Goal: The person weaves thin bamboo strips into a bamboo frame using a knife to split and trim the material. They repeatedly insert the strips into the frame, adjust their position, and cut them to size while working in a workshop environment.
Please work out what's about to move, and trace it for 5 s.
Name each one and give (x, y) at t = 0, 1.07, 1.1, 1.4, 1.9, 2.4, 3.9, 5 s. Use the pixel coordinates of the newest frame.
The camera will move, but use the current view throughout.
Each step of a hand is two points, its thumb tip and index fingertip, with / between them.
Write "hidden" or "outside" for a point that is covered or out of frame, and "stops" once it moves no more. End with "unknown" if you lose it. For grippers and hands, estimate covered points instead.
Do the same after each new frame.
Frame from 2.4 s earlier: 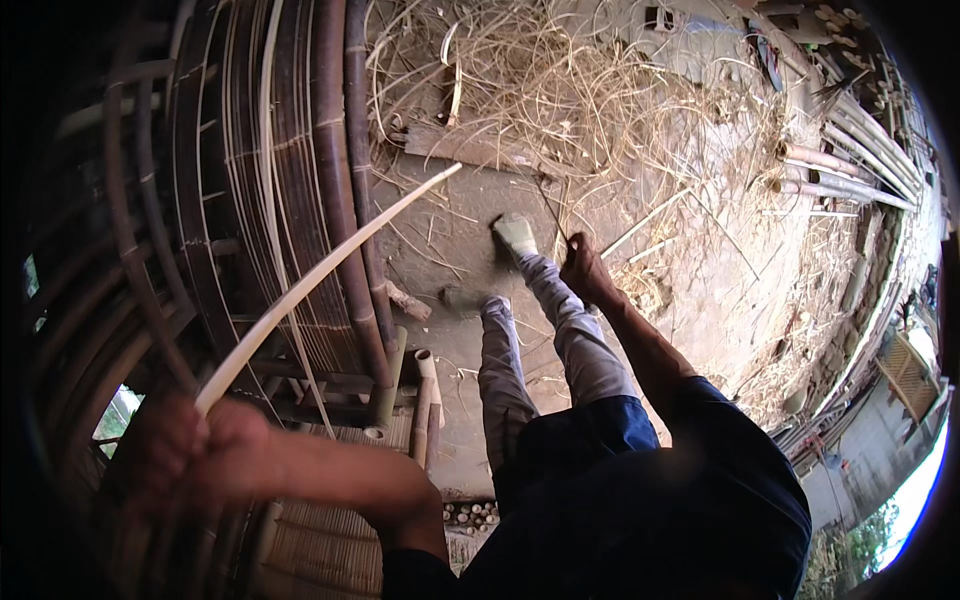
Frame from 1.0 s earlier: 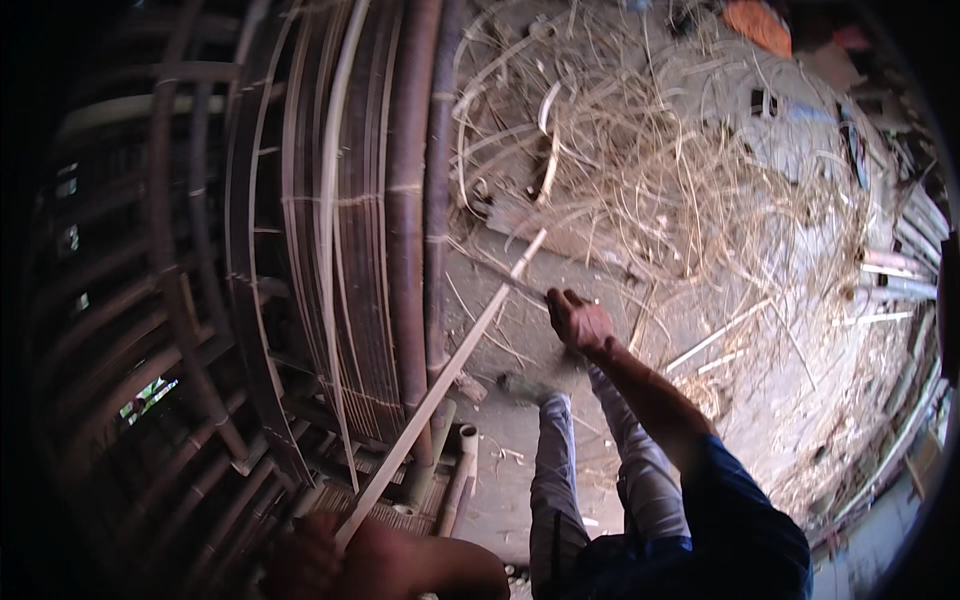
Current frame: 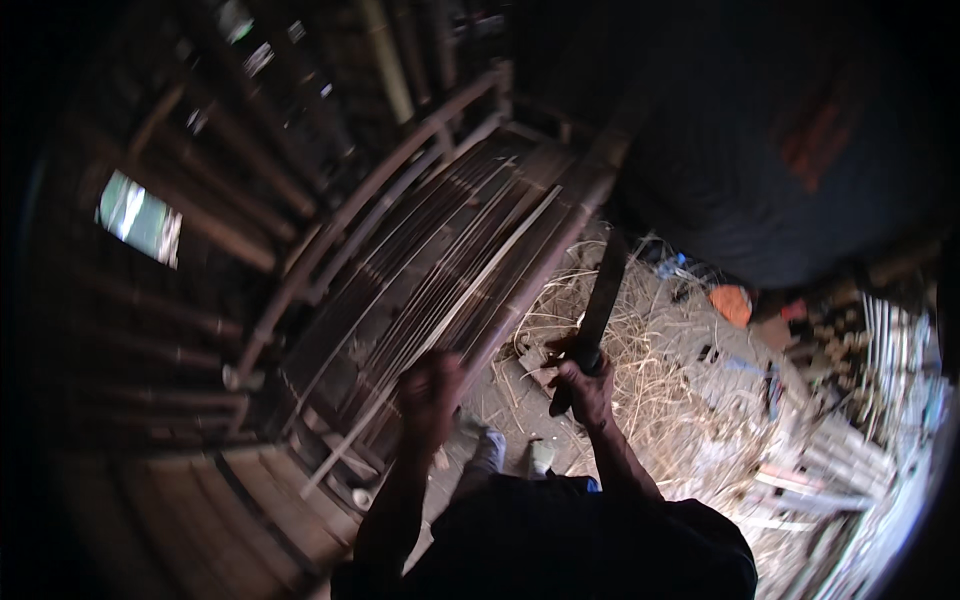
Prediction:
large knife: (598, 307) (537, 185) (533, 187) (512, 204) (511, 190) (492, 209) (451, 321) (438, 347)
thin bamboo strip: (442, 367) (448, 286) (445, 286) (441, 293) (437, 302) (412, 303) (411, 330) (441, 292)
left hand: (449, 359)/(458, 374) (395, 342)/(390, 344) (394, 338)/(388, 340) (394, 342)/(390, 342) (395, 334)/(393, 336) (390, 331)/(378, 330) (364, 390)/(364, 394) (375, 361)/(365, 359)
right hand: (561, 364)/(562, 347) (523, 172)/(528, 170) (521, 170)/(524, 171) (500, 183)/(502, 193) (505, 177)/(503, 189) (479, 218)/(482, 218) (451, 320)/(443, 311) (435, 312)/(435, 291)

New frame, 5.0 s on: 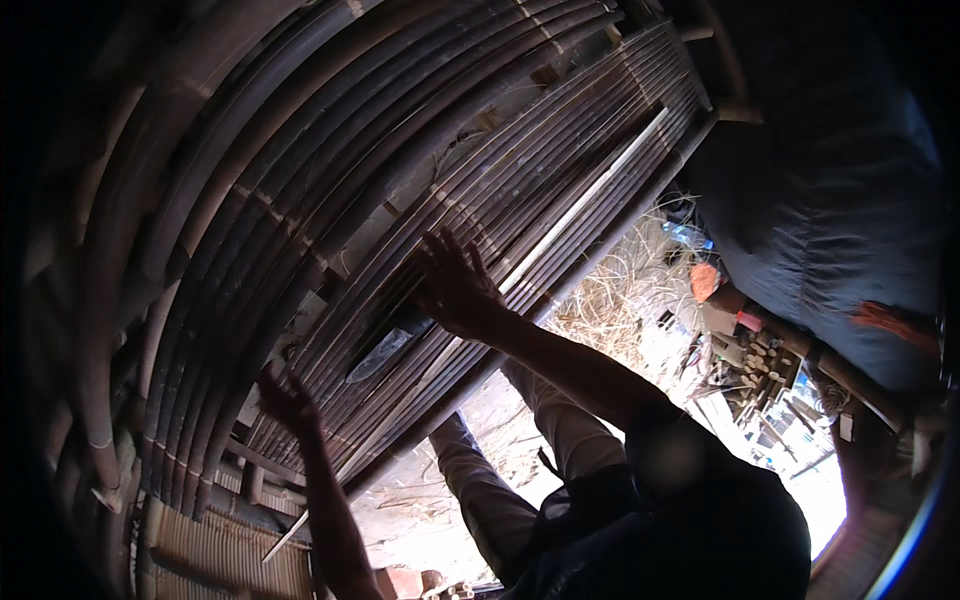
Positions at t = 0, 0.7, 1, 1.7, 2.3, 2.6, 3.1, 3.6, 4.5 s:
large knife: (393, 342) (393, 342) (393, 342) (393, 342) (393, 342) (393, 342) (393, 342) (393, 342) (490, 313)
thin bamboo strip: (413, 222) (423, 163) (415, 156) (415, 171) (410, 173) (411, 174) (394, 194) stops
left hand: (290, 371)/(267, 363) (390, 235)/(364, 232) (387, 234)/(367, 240) (411, 262)/(379, 280) (400, 264)/(380, 282) (406, 266)/(373, 267) (381, 256)/(350, 246) (384, 270)/(337, 255) (347, 363)/(311, 346)
right hand: (419, 299)/(419, 245) (543, 107)/(559, 77) (570, 91)/(567, 64) (563, 96)/(573, 72) unknown

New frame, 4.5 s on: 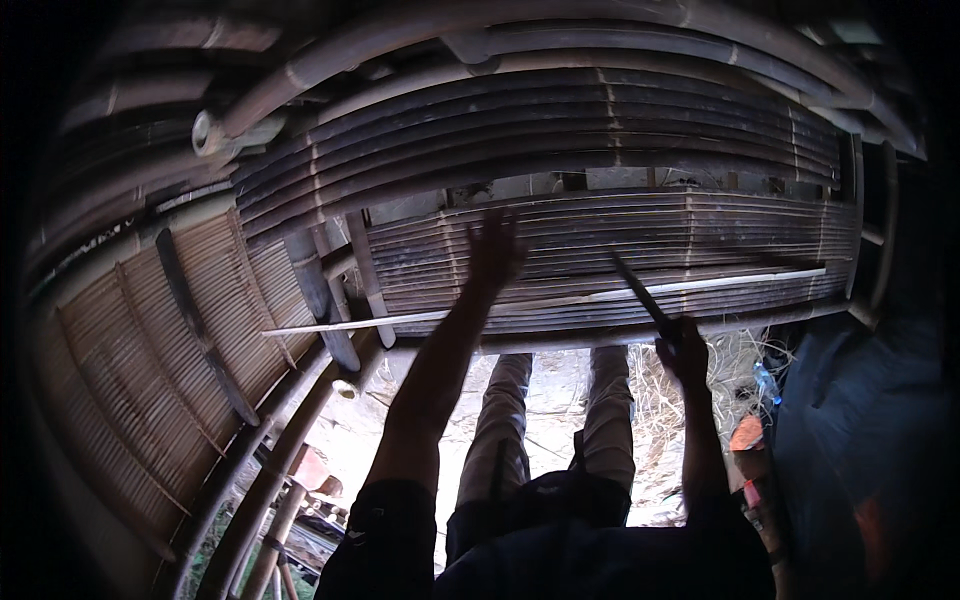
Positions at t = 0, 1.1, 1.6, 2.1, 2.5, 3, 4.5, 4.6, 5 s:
large knife: (648, 303) outside outside (673, 597) outside outside (778, 575) (734, 589) (689, 588)
thin bamboo strip: (578, 298) (718, 337) (736, 301) (638, 155) (680, 196) (638, 230) (605, 250) (606, 253) (661, 244)
left hand: (530, 245)/(514, 211) (561, 546)/(555, 532) outside/(618, 585) outside/(551, 595) outside/(618, 599) outside (489, 572)/(498, 553) (547, 589)/(555, 563) outside
right hand: (655, 343)/(672, 325) outside/(733, 590) outside outside/(656, 578) outside/(619, 592) outside/(607, 595) (783, 593)/(785, 558) outside/(745, 564) (669, 596)/(676, 560)

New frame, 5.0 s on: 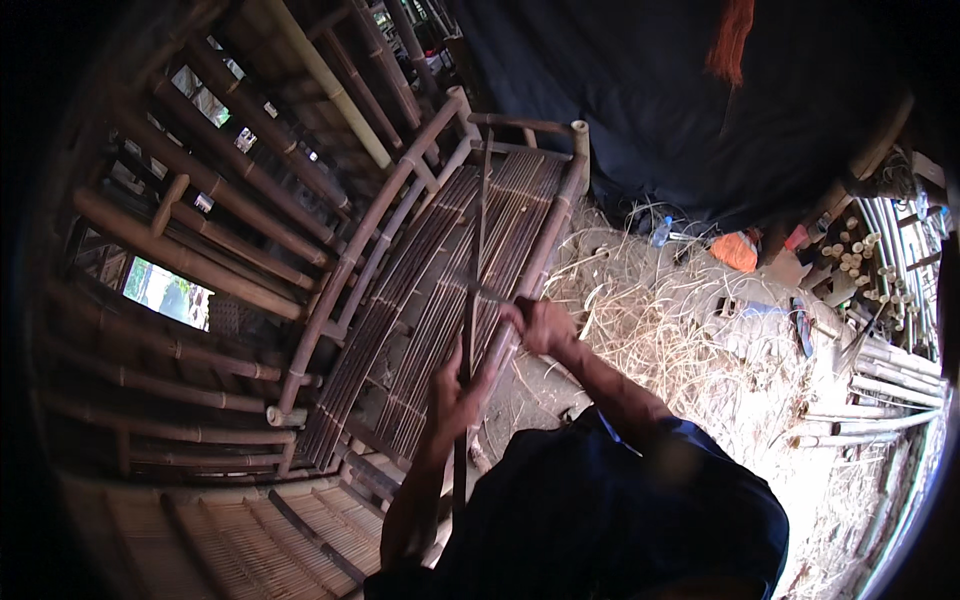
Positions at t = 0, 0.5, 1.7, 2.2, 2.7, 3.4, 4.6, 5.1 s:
large knife: (492, 297) (568, 249) (521, 223) (612, 176) (472, 360) (544, 223) (517, 368) (634, 266)
thin bamboo strip: (471, 307) (493, 349) (488, 340) (493, 403) (484, 305) (515, 339) (484, 467) (519, 456)
left hand: (491, 373)/(468, 336) (478, 476)/(461, 426) (481, 422)/(477, 396) (477, 473)/(474, 456) (494, 356)/(490, 345) (510, 474)/(491, 428) (495, 522)/(484, 493) (484, 588)/(473, 565)
right hand: (503, 314)/(517, 315) (546, 251)/(554, 254) (521, 254)/(535, 258) (617, 173)/(634, 193) (501, 367)/(515, 347) (560, 235)/(586, 238) (523, 396)/(541, 375) (637, 287)/(655, 286)

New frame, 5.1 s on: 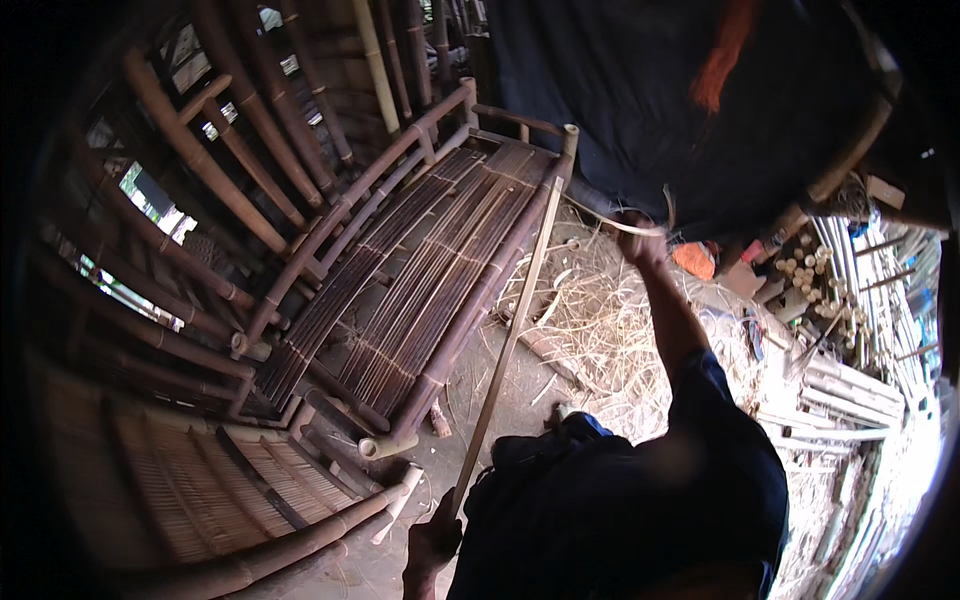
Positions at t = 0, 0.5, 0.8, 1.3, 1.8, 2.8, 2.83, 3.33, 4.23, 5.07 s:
large knife: (607, 207) (624, 348) (562, 316) (605, 250) (568, 305) (620, 201) (623, 186) (626, 224) (635, 221) (611, 277)
thin bamboo strip: (504, 360) (475, 227) (470, 310) (584, 279) (575, 266) (595, 282) (597, 281) (606, 275) (599, 274) (582, 307)
left hand: (463, 516)/(451, 488) (449, 430)/(435, 406) (518, 310)/(500, 296) (602, 324)/(583, 287) (587, 309)/(576, 304) (584, 389)/(572, 356) (583, 390)/(572, 358) (560, 340)/(545, 327) (592, 345)/(588, 337) (582, 340)/(583, 346)
right hand: (610, 221)/(623, 227) (580, 328)/(581, 327) (559, 336)/(557, 355) (589, 261)/(590, 275) (593, 309)/(593, 306) (630, 211)/(640, 227) (636, 201)/(645, 217) (616, 233)/(611, 248) (641, 216)/(647, 238) (606, 288)/(602, 305)

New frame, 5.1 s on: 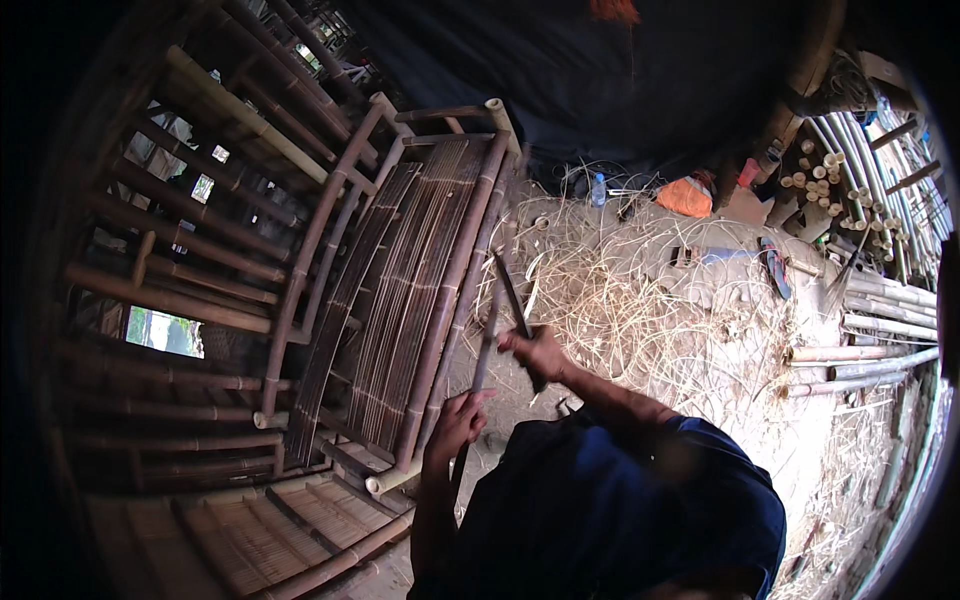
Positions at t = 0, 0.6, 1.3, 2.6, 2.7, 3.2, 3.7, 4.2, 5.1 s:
large knife: (516, 310) (540, 193) (502, 285) (489, 246) (467, 268) (531, 216) (601, 118) (525, 300) (497, 365)
thin bamboo strip: (483, 357) (492, 350) (468, 344) (478, 293) (471, 280) (480, 314) (506, 330) (508, 324) (505, 337)
left hand: (480, 400)/(493, 397) (470, 453)/(474, 462) (483, 385)/(474, 374) (481, 330)/(481, 315) (473, 327)/(479, 325) (473, 423)/(479, 417) (459, 487)/(463, 471) (487, 369)/(503, 387) (495, 395)/(489, 399)
right hand: (506, 330)/(514, 343) (534, 199)/(561, 223) (507, 296)/(529, 302) (480, 268)/(491, 287) (485, 290)/(510, 278) (527, 217)/(552, 226) (607, 132)/(627, 143) (503, 334)/(513, 346) (512, 376)/(532, 356)

